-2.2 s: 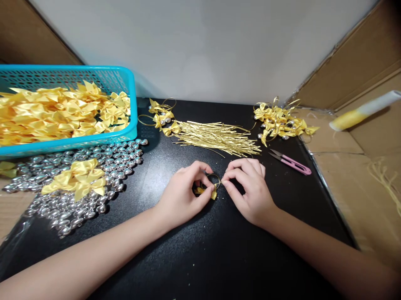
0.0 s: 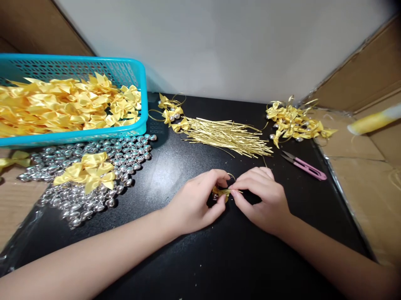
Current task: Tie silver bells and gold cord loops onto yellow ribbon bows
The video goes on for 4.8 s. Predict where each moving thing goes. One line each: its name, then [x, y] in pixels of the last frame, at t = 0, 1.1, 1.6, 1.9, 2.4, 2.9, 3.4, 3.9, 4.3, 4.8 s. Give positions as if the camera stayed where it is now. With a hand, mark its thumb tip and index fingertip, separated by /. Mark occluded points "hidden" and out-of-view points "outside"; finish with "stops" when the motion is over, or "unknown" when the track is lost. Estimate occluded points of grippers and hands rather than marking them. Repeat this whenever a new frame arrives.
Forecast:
left hand: [224, 197]/[231, 184] [228, 191]/[229, 177] [231, 191]/[230, 175] [230, 190]/[230, 175] [226, 191]/[229, 175] [225, 192]/[232, 178] [225, 192]/[233, 181] [225, 192]/[230, 181] [227, 193]/[232, 187] [225, 198]/[231, 176]
right hand: [233, 187]/[232, 194] [234, 183]/[233, 189] [234, 183]/[233, 190] [234, 183]/[233, 191] [235, 182]/[236, 190] [236, 183]/[237, 190] [238, 179]/[236, 186] [235, 185]/[233, 192] [233, 184]/[231, 192] [234, 181]/[231, 187]

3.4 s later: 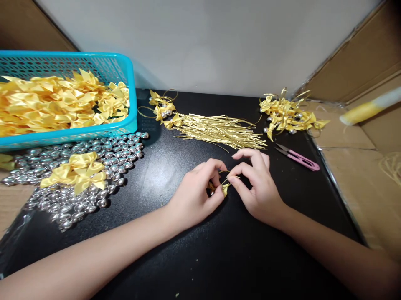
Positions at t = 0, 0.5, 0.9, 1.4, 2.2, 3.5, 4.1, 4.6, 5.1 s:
pink thread snips: [298, 157] [298, 157] [298, 157] [298, 157] [295, 153] [246, 183] [245, 182] stops
left hand: [219, 187]/[227, 175] [219, 187]/[224, 176] [221, 188]/[226, 182] [220, 193]/[224, 170] [223, 182]/[221, 168] [224, 172]/[219, 157] stops
right hand: [233, 174]/[230, 180] [229, 179]/[227, 186] [227, 178]/[225, 186] [228, 175]/[225, 182] [277, 160]/[284, 149] [242, 184]/[245, 190] [236, 180]/[241, 189] stops

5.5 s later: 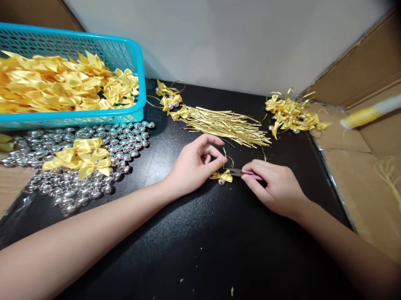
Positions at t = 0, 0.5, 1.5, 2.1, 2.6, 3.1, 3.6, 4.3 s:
yellow ribbon bow with silver bell and gold loop: [222, 176] [221, 177] [221, 176] [224, 177] [219, 174] [267, 138] hidden hidden
pink thread snips: [248, 174] [245, 175] [281, 153] [283, 150] [313, 138] [306, 142] [267, 146] hidden
short gold cord offcut: hidden hidden hidden [260, 161] [291, 148] [287, 148] hidden hidden
left hand: [227, 160]/[223, 147] [227, 160]/[223, 147] [227, 157]/[221, 143] [231, 162]/[227, 150] [213, 170]/[224, 173] [283, 141]/[258, 161] unknown
right hand: [245, 174]/[244, 177] [240, 174]/[241, 177] [262, 156]/[263, 156] [269, 154]/[263, 156] [295, 140]/[310, 153] [295, 143]/[295, 149] [267, 147]/[265, 149] unknown

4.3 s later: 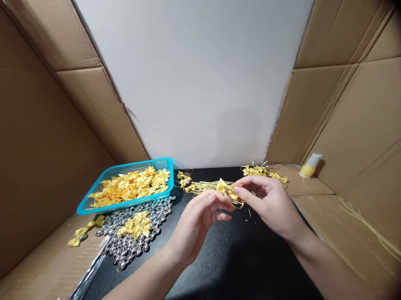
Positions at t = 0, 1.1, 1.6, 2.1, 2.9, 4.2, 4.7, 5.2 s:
yellow ribbon bow with silver bell and gold loop: [226, 190] [229, 205] [229, 203] [232, 204] [222, 198] [218, 195] [227, 209] [228, 212]
pink thread snips: hidden hidden [258, 200] [257, 199] [261, 180] [258, 183] [248, 196] [247, 197]
left hand: [217, 192]/[227, 201] [223, 209]/[224, 204] [220, 207]/[223, 204] [222, 208]/[225, 204] [218, 208]/[221, 211] [211, 203]/[210, 205] [226, 205]/[223, 203] [226, 210]/[225, 206]
right hand: [232, 189]/[230, 190] [233, 207]/[227, 202] [258, 178]/[258, 183] [258, 204]/[259, 201] [265, 176]/[245, 182] [255, 192]/[246, 193] [227, 202]/[232, 210] [228, 200]/[237, 211]

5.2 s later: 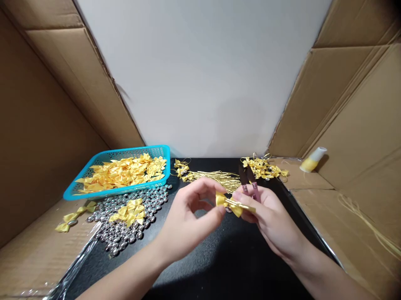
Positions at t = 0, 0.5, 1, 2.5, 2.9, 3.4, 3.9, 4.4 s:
yellow ribbon bow with silver bell and gold loop: [229, 205] [231, 196] [231, 194] [230, 190] [225, 189] [227, 193] [230, 199] [235, 206]
pink thread snips: [251, 190] [257, 203] [253, 191] [255, 202] [251, 187] [254, 185] [262, 179] [262, 180]
left hand: [227, 203]/[226, 199] [222, 198]/[224, 201] [223, 198]/[225, 201] [224, 196]/[223, 204] [227, 195]/[221, 184] [226, 191]/[224, 200] [224, 189]/[216, 203] [229, 194]/[219, 209]
right hand: [231, 193]/[239, 204] [224, 207]/[236, 203] [228, 197]/[232, 203] [232, 200]/[235, 204] [227, 194]/[231, 196] [234, 186]/[235, 196] [244, 184]/[245, 194] [243, 183]/[247, 195]

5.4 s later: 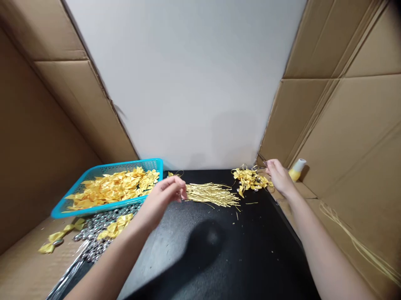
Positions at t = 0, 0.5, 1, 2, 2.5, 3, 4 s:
pink thread snips: [268, 166] [269, 197] [269, 228] [275, 232] stops
left hand: [185, 185]/[183, 191] [115, 244]/[113, 241] [133, 244]/[137, 229] [129, 238]/[131, 228] [126, 238]/[126, 226] [111, 230]/[115, 225] [134, 184]/[134, 178]

